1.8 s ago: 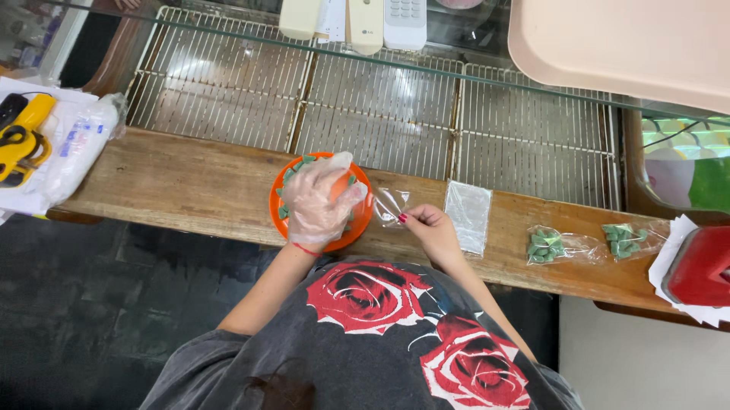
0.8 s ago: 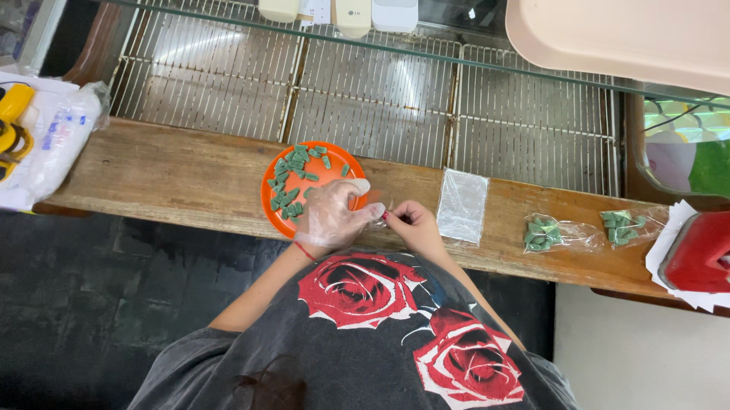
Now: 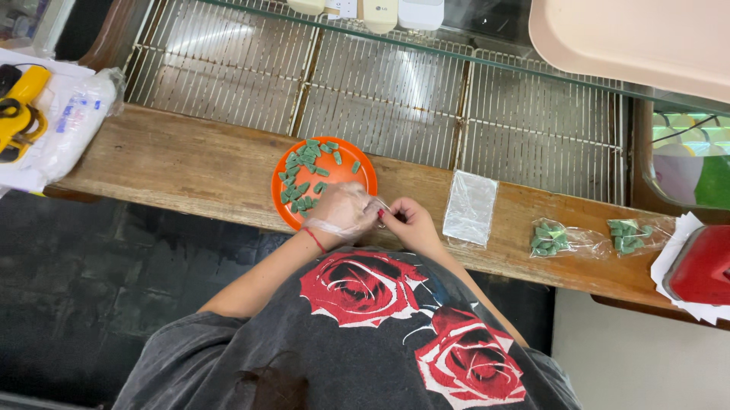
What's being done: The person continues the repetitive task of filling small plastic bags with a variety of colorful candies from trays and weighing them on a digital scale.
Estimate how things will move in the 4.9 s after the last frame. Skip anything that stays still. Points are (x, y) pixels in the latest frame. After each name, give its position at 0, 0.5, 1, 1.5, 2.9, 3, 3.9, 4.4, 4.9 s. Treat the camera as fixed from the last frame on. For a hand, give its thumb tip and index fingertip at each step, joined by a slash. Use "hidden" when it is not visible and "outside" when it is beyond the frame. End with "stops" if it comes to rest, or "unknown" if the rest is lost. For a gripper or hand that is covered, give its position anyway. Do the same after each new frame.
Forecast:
small clear plastic bag: (376, 210) (410, 206) (401, 214) (399, 218) (370, 197) (368, 197) (347, 192) (331, 195) (330, 199)
handful of green candies: (301, 177) (301, 177) (311, 183) (319, 188) hidden hidden (315, 198) (310, 199) (306, 191)
left hand: (382, 215)/(366, 219) (314, 177)/(302, 148) (355, 217)/(344, 158) (355, 210)/(354, 186) (364, 218)/(365, 199) (366, 221)/(360, 202) (333, 187)/(334, 188) (323, 193)/(325, 192) (319, 209)/(319, 205)
right hand: (383, 222)/(389, 224) (420, 208)/(426, 215) (409, 219)/(416, 224) (407, 218)/(413, 222) (377, 204)/(384, 210) (376, 203)/(383, 209) (343, 199)/(347, 199) (336, 197)/(337, 202) (341, 192)/(337, 199)

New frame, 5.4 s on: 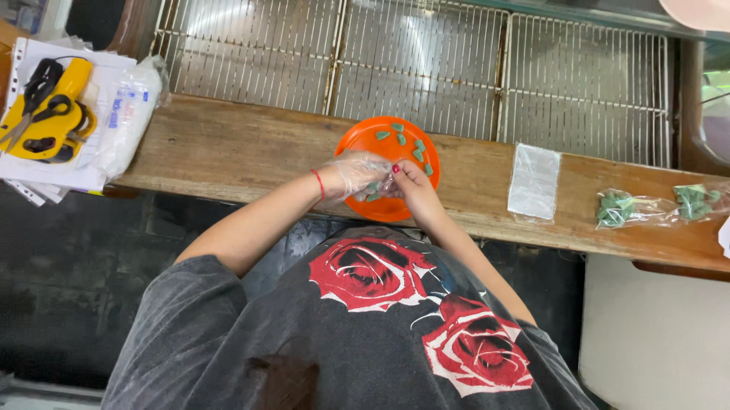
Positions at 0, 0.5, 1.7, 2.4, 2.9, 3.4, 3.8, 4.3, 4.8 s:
small clear plastic bag: (388, 182) (379, 178) (380, 176) (385, 178) (380, 178) (374, 170) stops
handful of green candies: (374, 184) (367, 183) (369, 179) (366, 174) (373, 166) (369, 158) (370, 158) (368, 161) (368, 155)
left hand: (394, 179)/(396, 180) (384, 182)/(389, 186) (398, 178)/(397, 182) (389, 170)/(390, 165) (394, 165)/(392, 162) (398, 155)/(393, 157) (399, 155)/(393, 158) (383, 174)/(377, 167) (397, 158)/(391, 155)
right hand: (395, 171)/(389, 179) (386, 172)/(381, 181) (389, 169)/(384, 175) (391, 176)/(388, 188) (387, 170)/(382, 179) (384, 160)/(379, 167) (389, 155)/(383, 162) (391, 155)/(385, 162) (385, 158)/(381, 165)

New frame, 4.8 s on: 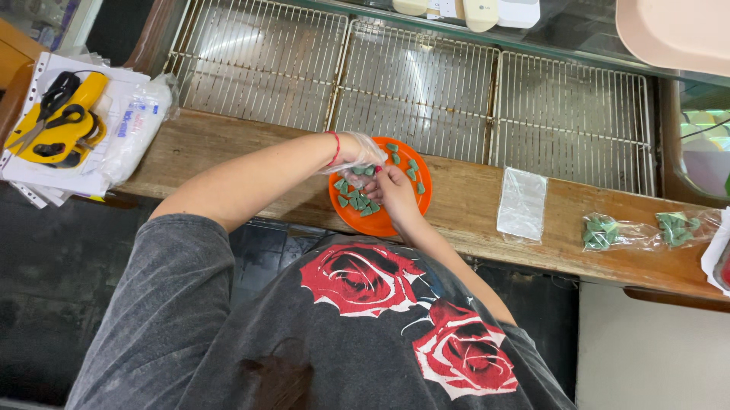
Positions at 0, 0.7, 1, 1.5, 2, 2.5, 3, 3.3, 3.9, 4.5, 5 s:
small clear plastic bag: (367, 181) (368, 182) (368, 180) (371, 174) (372, 177) (374, 174) (373, 168) (377, 168) (383, 174) (374, 179) (389, 180)
handful of green candies: (364, 171) (363, 180) (363, 178) (363, 161) (365, 179) (367, 157) (370, 174) (371, 176) (380, 177) (369, 193) (380, 195)
left hand: (392, 175)/(386, 172) (378, 190)/(373, 183) (373, 193)/(368, 188) (386, 180)/(389, 174) (375, 186)/(367, 181) (393, 159)/(396, 164) (379, 159)/(393, 156) (386, 166)/(405, 157) (387, 183)/(401, 174) (383, 188)/(381, 187) (384, 195)/(389, 189)
right hand: (380, 175)/(376, 181) (387, 175)/(382, 183) (388, 175)/(384, 183) (389, 168)/(386, 176) (391, 169)/(388, 177) (390, 167)/(388, 175) (396, 167)/(395, 176) (398, 161)/(394, 169) (403, 167)/(399, 173) (392, 180)/(387, 185) (406, 172)/(403, 179)

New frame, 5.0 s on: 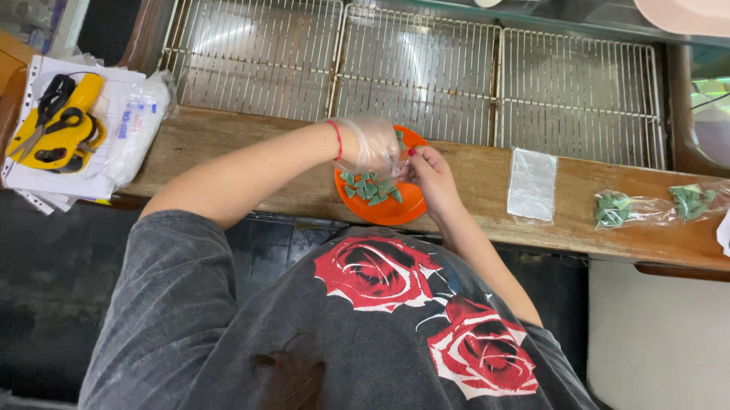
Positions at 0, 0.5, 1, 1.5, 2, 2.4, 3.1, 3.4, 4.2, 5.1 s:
small clear plastic bag: (395, 169) (403, 164) (437, 156) (445, 187) (436, 180) (428, 179) (412, 168) (408, 172) (408, 182) (523, 200)
handful of green candies: (386, 184) (400, 172) (431, 165) (442, 197) (438, 191) (427, 188) (411, 179) (406, 182) (406, 190) (513, 208)
left hand: (391, 184)/(395, 178) (406, 163)/(402, 155) (413, 120)/(424, 117) (409, 172)/(402, 157) (407, 146)/(403, 138) (430, 176)/(443, 166) (411, 130)/(417, 117) (417, 152)/(428, 143) (403, 196)/(404, 194) (540, 196)/(527, 180)
right hand: (412, 160)/(409, 167) (434, 172)/(429, 162) (462, 168)/(461, 164) (468, 198)/(465, 195) (452, 193)/(450, 191) (443, 188)/(442, 186) (421, 175)/(421, 175) (425, 170)/(413, 168) (425, 177)/(417, 175) (548, 212)/(549, 210)

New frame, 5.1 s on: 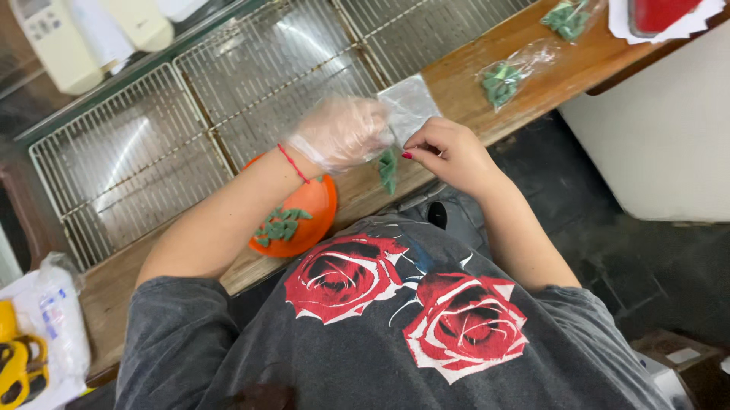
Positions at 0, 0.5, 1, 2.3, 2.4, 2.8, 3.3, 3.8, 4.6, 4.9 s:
small clear plastic bag: (388, 157) (476, 122) (467, 109) (481, 95) stops
small clear plastic bag: hidden hidden hidden (410, 123) (410, 123) (411, 123) (362, 161) (357, 178) (357, 178) (349, 162)
handful of green candies: (387, 170) (473, 130) (466, 116) (478, 98) stops
left hand: (388, 151)/(370, 144) (476, 126)/(473, 124) (493, 98)/(490, 92) (266, 210)/(253, 196) (277, 200)/(265, 185) (350, 176)/(343, 157) (314, 166)/(306, 153) (268, 216)/(257, 209) (219, 224)/(225, 204) (224, 235)/(219, 217)
right hand: (407, 159)/(407, 156) (526, 65)/(541, 57) (532, 48)/(532, 45) (421, 161)/(439, 142) (421, 160)/(437, 146) (442, 153)/(446, 153) (381, 142)/(386, 149) (371, 163)/(367, 144) (365, 189)/(352, 167) (350, 174)/(353, 151)

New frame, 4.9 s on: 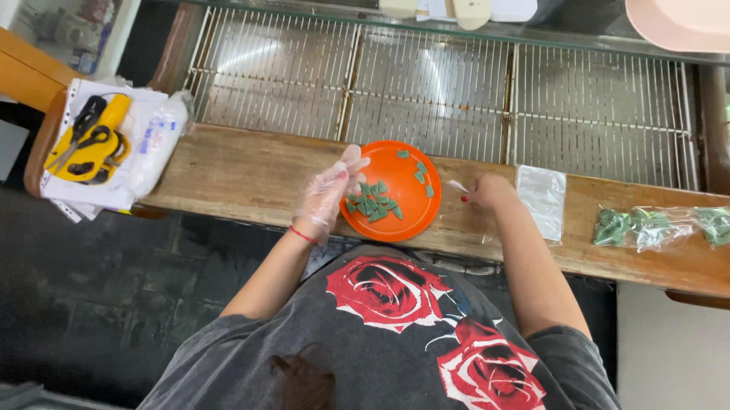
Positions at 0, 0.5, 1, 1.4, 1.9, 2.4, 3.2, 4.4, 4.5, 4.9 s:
small clear plastic bag: (461, 196) (448, 199) (409, 246) (426, 227) (415, 221) (417, 206) (426, 205) (403, 230) (405, 229) (403, 196)
left hand: (352, 178)/(357, 163) (403, 229)/(397, 169) (407, 230)/(411, 234) (404, 232)/(407, 230) (400, 241)/(402, 208) (390, 207)/(392, 204) (409, 213)/(414, 179) (399, 243)/(385, 235) (399, 243)/(394, 234) (387, 199)/(373, 192)
right hand: (459, 206)/(472, 191) (447, 216)/(460, 214) (454, 234)/(457, 220) (462, 220)/(457, 224) (433, 222)/(435, 220) (465, 226)/(461, 226) (444, 204)/(446, 196) (414, 234)/(416, 236) (416, 234)/(423, 240) (413, 225)/(425, 224)

